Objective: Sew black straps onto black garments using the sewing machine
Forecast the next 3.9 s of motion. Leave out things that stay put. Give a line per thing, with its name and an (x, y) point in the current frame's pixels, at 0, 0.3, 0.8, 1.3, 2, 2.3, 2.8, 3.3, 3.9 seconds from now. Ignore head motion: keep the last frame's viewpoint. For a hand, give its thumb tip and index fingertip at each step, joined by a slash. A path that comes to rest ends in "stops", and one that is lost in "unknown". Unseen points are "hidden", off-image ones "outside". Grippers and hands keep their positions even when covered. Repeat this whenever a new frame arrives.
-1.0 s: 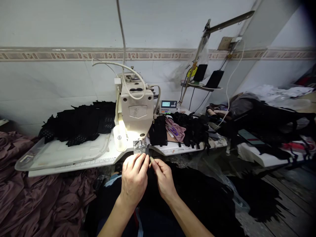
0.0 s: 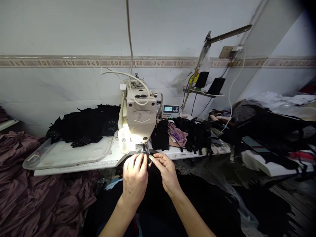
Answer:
black garment: (154, 188) (151, 183) (143, 192) (152, 201) (156, 192) (155, 188) (144, 184) (141, 186) (152, 204)
black strap: (152, 155) (154, 157) (147, 162) (152, 168) (149, 154) (150, 152) (151, 153) (153, 158) hidden
left hand: (141, 165)/(148, 154) (139, 167)/(142, 157) (143, 162)/(143, 169) (151, 179)/(154, 175) (149, 171)/(149, 159) (149, 165)/(147, 155) (131, 177)/(132, 176) (122, 174)/(125, 172) (150, 197)/(152, 198)
right hand: (151, 157)/(153, 156) (158, 161)/(158, 166) (143, 172)/(152, 174) (152, 160)/(154, 161) (147, 143)/(146, 143) (147, 141)/(144, 139) (153, 152)/(151, 157) (152, 170)/(157, 173) (149, 181)/(150, 188)

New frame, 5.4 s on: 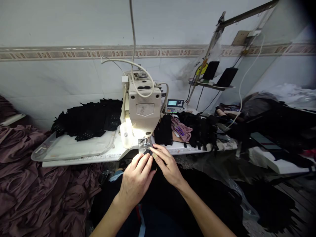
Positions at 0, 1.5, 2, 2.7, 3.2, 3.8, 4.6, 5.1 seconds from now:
black garment: (156, 187) (163, 181) (199, 208) hidden hidden hidden hidden hidden
black garment: hidden (133, 193) (155, 190) (154, 188) (160, 187) (160, 196) (152, 196) (150, 212)
left hand: (152, 169)/(156, 156) (154, 219)/(154, 216) (154, 192)/(155, 189) (141, 177)/(138, 176) (166, 198)/(165, 199) (162, 195)/(159, 200) (152, 177)/(150, 171) (152, 196)/(150, 197)
right hand: (155, 156)/(149, 149) (173, 184)/(175, 189) (186, 188)/(185, 188) (168, 201)/(174, 205) (168, 181)/(167, 186) (166, 184)/(166, 185) (155, 201)/(154, 179) (149, 202)/(155, 200)

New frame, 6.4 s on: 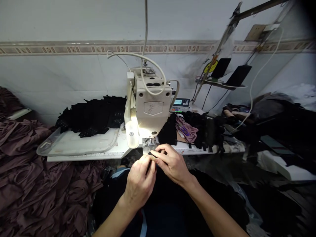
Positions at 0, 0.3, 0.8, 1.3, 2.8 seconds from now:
black garment: (159, 187) (162, 186) (161, 187) (162, 182) (168, 205)
left hand: (152, 169)/(156, 161) (157, 169)/(158, 159) (160, 168)/(158, 156) (160, 161)/(158, 149) (164, 191)/(165, 185)
right hand: (154, 158)/(149, 152) (159, 158)/(152, 150) (161, 157)/(160, 163) (160, 149)/(159, 154) (167, 187)/(166, 174)

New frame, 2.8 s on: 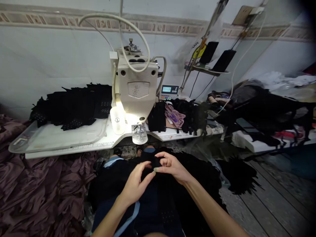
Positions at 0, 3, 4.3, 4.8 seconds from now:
black garment: (157, 184) (151, 160) hidden hidden
left hand: (154, 173)/(154, 168) (151, 167)/(157, 158) unknown
right hand: (156, 169)/(155, 158) (188, 123)/(185, 119) (189, 105)/(191, 104) (186, 98)/(188, 97)

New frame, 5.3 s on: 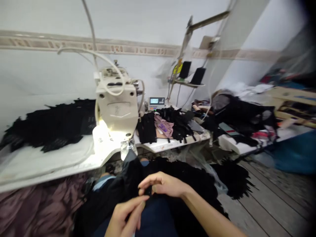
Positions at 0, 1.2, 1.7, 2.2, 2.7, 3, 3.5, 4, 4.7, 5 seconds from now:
black strap: (149, 191) (145, 209) (135, 172) (139, 159) (137, 157) (137, 154) stops
right hand: (150, 187)/(142, 188) (141, 219)/(146, 217) (134, 164)/(137, 169) (136, 153)/(136, 158) (138, 159)/(135, 166) (137, 157)/(136, 165) stops

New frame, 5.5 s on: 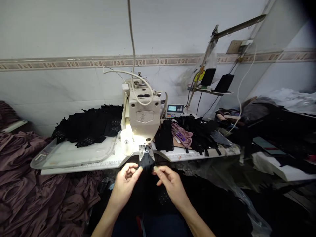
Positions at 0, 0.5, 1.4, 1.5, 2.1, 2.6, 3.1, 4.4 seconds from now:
black garment: (148, 186) (148, 188) (159, 191) (159, 189) (147, 185) (146, 189) (148, 208) (159, 189)
black strap: (155, 162) (157, 162) (152, 155) (153, 155) (156, 162) (162, 161) hidden (155, 153)
left hand: (141, 169)/(140, 168) (146, 169)/(145, 172) (153, 171)/(152, 160) (152, 168)/(151, 157) (133, 181)/(134, 186) (123, 198)/(117, 199) (138, 200)/(135, 193) (152, 170)/(153, 157)
right hand: (156, 168)/(156, 174) (153, 170)/(155, 161) (151, 143)/(149, 143) (150, 142)/(148, 141) (157, 166)/(157, 172) (169, 175)/(178, 183) (156, 198)/(155, 197) (154, 144)/(155, 147)

